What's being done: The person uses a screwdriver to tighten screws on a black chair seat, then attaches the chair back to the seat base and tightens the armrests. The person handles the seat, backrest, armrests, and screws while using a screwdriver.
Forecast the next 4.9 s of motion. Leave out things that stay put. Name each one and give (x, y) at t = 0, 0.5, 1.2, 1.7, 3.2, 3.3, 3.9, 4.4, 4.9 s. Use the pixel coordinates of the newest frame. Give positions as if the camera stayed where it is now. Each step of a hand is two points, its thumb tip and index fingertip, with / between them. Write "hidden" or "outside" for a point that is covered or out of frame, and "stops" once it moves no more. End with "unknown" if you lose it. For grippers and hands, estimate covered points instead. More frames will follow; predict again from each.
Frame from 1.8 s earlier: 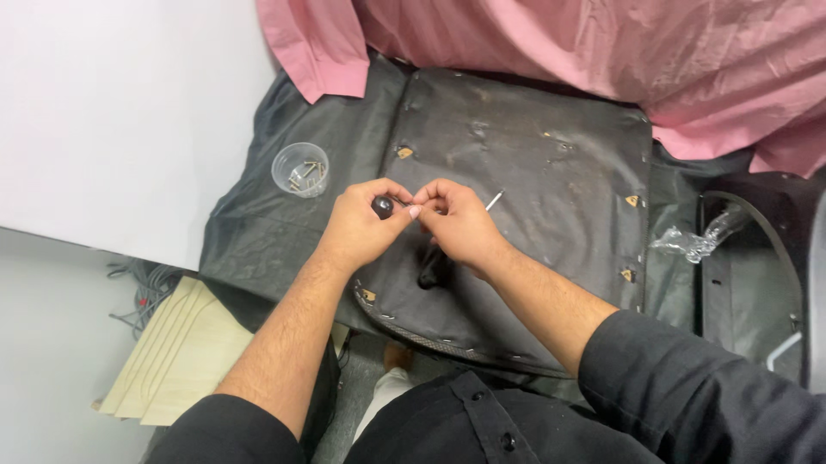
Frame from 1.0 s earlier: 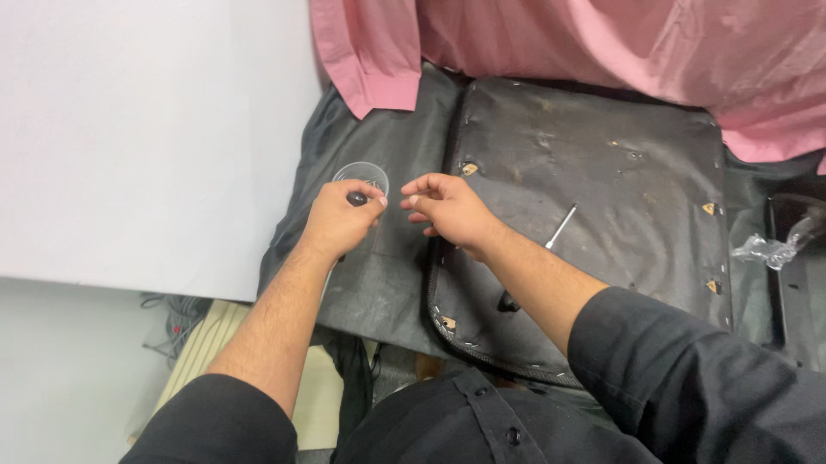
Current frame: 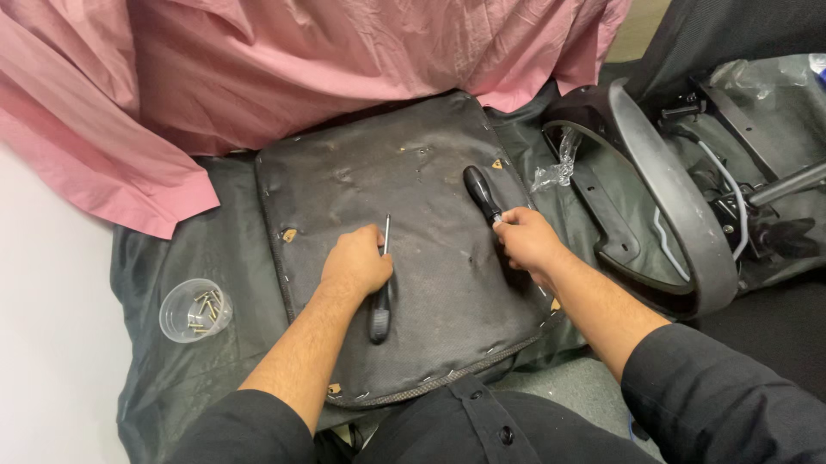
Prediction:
black-handled screwdriver with metal collar: (490, 209) (547, 177) (552, 198) (507, 167) (331, 243) stops
black-handled screwdriver: (382, 284) (473, 259) (591, 235) (509, 214) (267, 235) (297, 214) (602, 216) (787, 208) (785, 129)
wheeled chair base with gas lift and mounting plate: (768, 196) (768, 196) (768, 196) (768, 196) (768, 196) (768, 196) (768, 196) (768, 196) (781, 172)
black mesh chair backrest with armrests: (723, 90) (723, 90) (723, 90) (723, 90) (723, 90) (723, 90) (723, 90) (723, 90) (735, 49)
left hand: (388, 259)/(377, 244) (456, 228)/(452, 232) (560, 195)/(552, 190) (485, 193)/(478, 177) (272, 248)/(271, 242) (304, 212)/(301, 214) (556, 177)/(558, 175) (740, 145)/(678, 155) (741, 150)/(671, 148)
right hand: (494, 224)/(494, 226) (566, 209)/(565, 193) (582, 234)/(576, 215) (532, 211)/(524, 192) (407, 307)/(401, 296) (414, 299)/(407, 288) (560, 241)/(539, 231) outside outside

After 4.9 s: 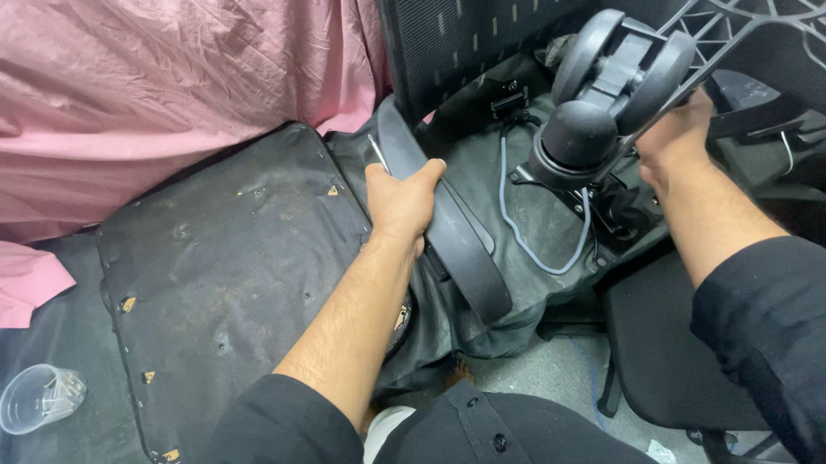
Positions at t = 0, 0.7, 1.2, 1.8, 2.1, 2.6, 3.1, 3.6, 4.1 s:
black-handled screwdriver: (379, 157) (379, 154) (380, 154) (398, 154) (424, 216) (407, 149) (395, 158) (399, 154) (380, 149)
wheeled chair base with gas lift and mounting plate: (632, 142) (694, 157) (657, 148) (667, 147) (671, 148) (663, 159) (678, 155) (703, 109) (630, 111)
black mesh chair backrest with armrests: (490, 45) (478, 51) (472, 51) (515, 32) (528, 14) (534, 9) (560, 14) (572, 41) (539, 41)
left hand: (441, 162)/(402, 165) (441, 164)/(413, 161) (441, 164)/(414, 158) (459, 163)/(412, 169) (462, 163)/(413, 170) (457, 156)/(405, 165) (450, 166)/(402, 177) (456, 155)/(405, 166) (382, 155)/(399, 158)
right hand: (639, 78)/(637, 70) (779, 71)/(738, 57) (729, 78)/(712, 71) (697, 82)/(692, 73) (713, 85)/(703, 77) (726, 75)/(717, 71) (767, 65)/(757, 62) (790, 45)/(779, 47) (684, 46)/(700, 40)

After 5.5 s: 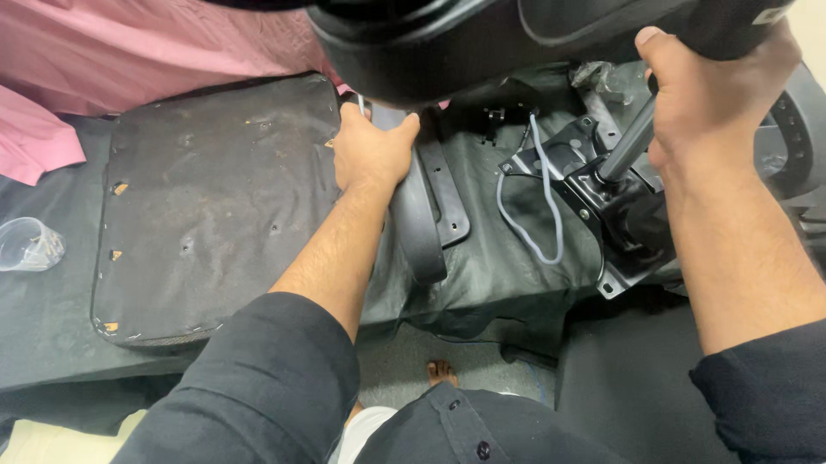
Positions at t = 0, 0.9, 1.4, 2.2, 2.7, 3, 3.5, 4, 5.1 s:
black-handled screwdriver: (361, 107) (508, 142) (498, 196) (156, 259) (61, 307) (57, 284) (119, 250) (127, 236) (166, 239)
wheeled chair base with gas lift and mounting plate: (632, 139) (682, 123) (732, 89) (215, 65) (94, 131) (166, 131) (152, 114) (147, 126) (121, 134)
black mesh chair backrest with armrests: (516, 71) (285, 102) stops
grey loop phone holder with black clamp: (529, 187) (505, 114) (516, 121) hidden hidden hidden (358, 123) stops
left hand: (416, 118)/(364, 111) (502, 181)/(497, 165) (523, 156)/(526, 141) (111, 196)/(144, 196) (40, 254)/(64, 246) (73, 264)/(90, 268) (130, 258)/(141, 245) (153, 260)/(145, 236) (166, 268)/(141, 234)
right hand: (647, 38)/(695, 13) outside outside outside outside (26, 34)/outside (38, 52)/(62, 11) (25, 74)/(45, 37) (64, 150)/(91, 86)

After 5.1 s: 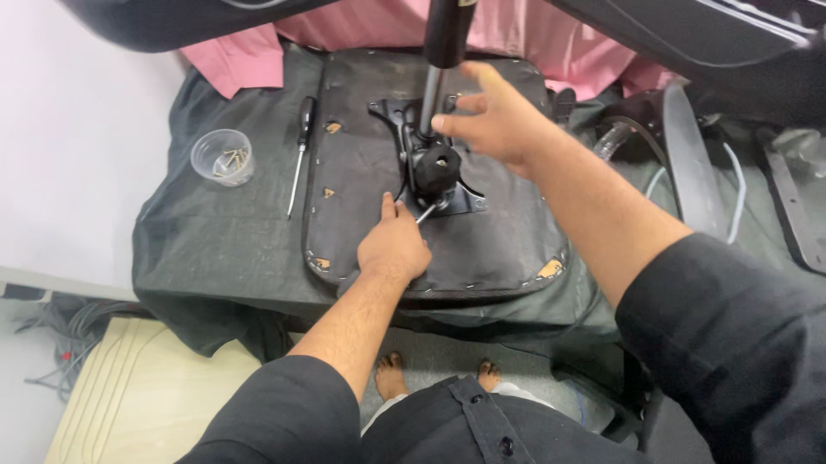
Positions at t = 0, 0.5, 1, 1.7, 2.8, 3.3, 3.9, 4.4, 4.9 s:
black-handled screwdriver: (422, 218) (475, 241) (560, 238) (694, 232) (476, 416) outside outside (143, 428) (243, 378)
black mesh chair backrest with armrests: (736, 103) (736, 103) (813, 113) (810, 105) (734, 147) stops
grey loop phone holder with black clamp: (723, 193) (723, 193) (765, 244) (790, 314) outside outside (185, 439) (183, 445) hidden
left hand: (418, 247)/(394, 204) (499, 231)/(486, 248) (793, 261)/(733, 234) (750, 234)/(697, 239) (489, 442)/(491, 442) outside (191, 427)/(194, 437) (155, 405)/(160, 409) (254, 386)/(261, 393)
right hand: (435, 123)/(459, 65) (706, 158)/(705, 139) (789, 265)/(782, 243) outside outside outside outside/(179, 462) (195, 420)/(203, 394) (258, 388)/(269, 365)

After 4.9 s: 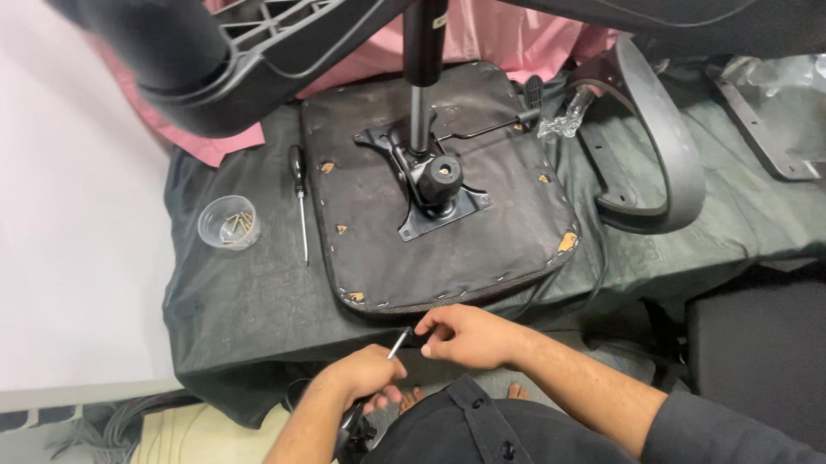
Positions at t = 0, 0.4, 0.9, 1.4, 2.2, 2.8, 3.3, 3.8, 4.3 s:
black-handled screwdriver: (381, 370) (529, 345) (695, 291) (782, 228) outside outside (782, 127) outside outside
black mesh chair backrest with armrests: (697, 52) (697, 52) (697, 52) (697, 52) (737, 27) (735, 34) (777, 27) (791, 19) (746, 34)
left hand: (395, 373)/(400, 378) (517, 356)/(506, 361) (694, 311)/(675, 305) (742, 128)/(715, 121) (795, 128)/(781, 149) (619, 181)/(611, 168) (729, 46)/(699, 48) outside outside
right hand: (424, 354)/(417, 337) (527, 371)/(534, 358) (756, 261)/(722, 254) (771, 183)/(757, 197) (822, 223)/(797, 209) (824, 226)/(791, 225) (750, 160)/(723, 165) (825, 193)/(795, 180) outside

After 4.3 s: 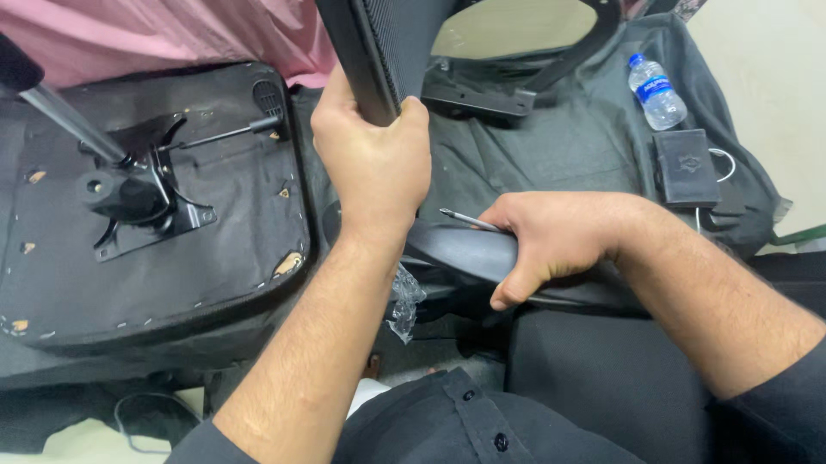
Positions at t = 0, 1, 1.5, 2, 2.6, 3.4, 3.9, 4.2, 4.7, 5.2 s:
black-handled screwdriver: (480, 223) (628, 291) (556, 319) (501, 326) (679, 296) (582, 107) (442, 296) (352, 279) (294, 242) (282, 239)
black mesh chair backrest with armrests: (407, 52) (448, 93) (439, 80) (423, 86) (504, 102) (398, 54) (410, 54) (410, 54) (395, 78) (385, 84)
left hand: (402, 96)/(392, 62) (522, 122)/(464, 67) outside outside outside unknown
right hand: (496, 306)/(482, 271) (562, 256)/(570, 281) (535, 272)/(531, 296) (489, 268)/(485, 284) (684, 208)/(675, 230) (572, 74)/(570, 70) (428, 279)/(415, 254) (334, 259)/(322, 240) (279, 214)/(280, 201) (272, 216)/(276, 202)

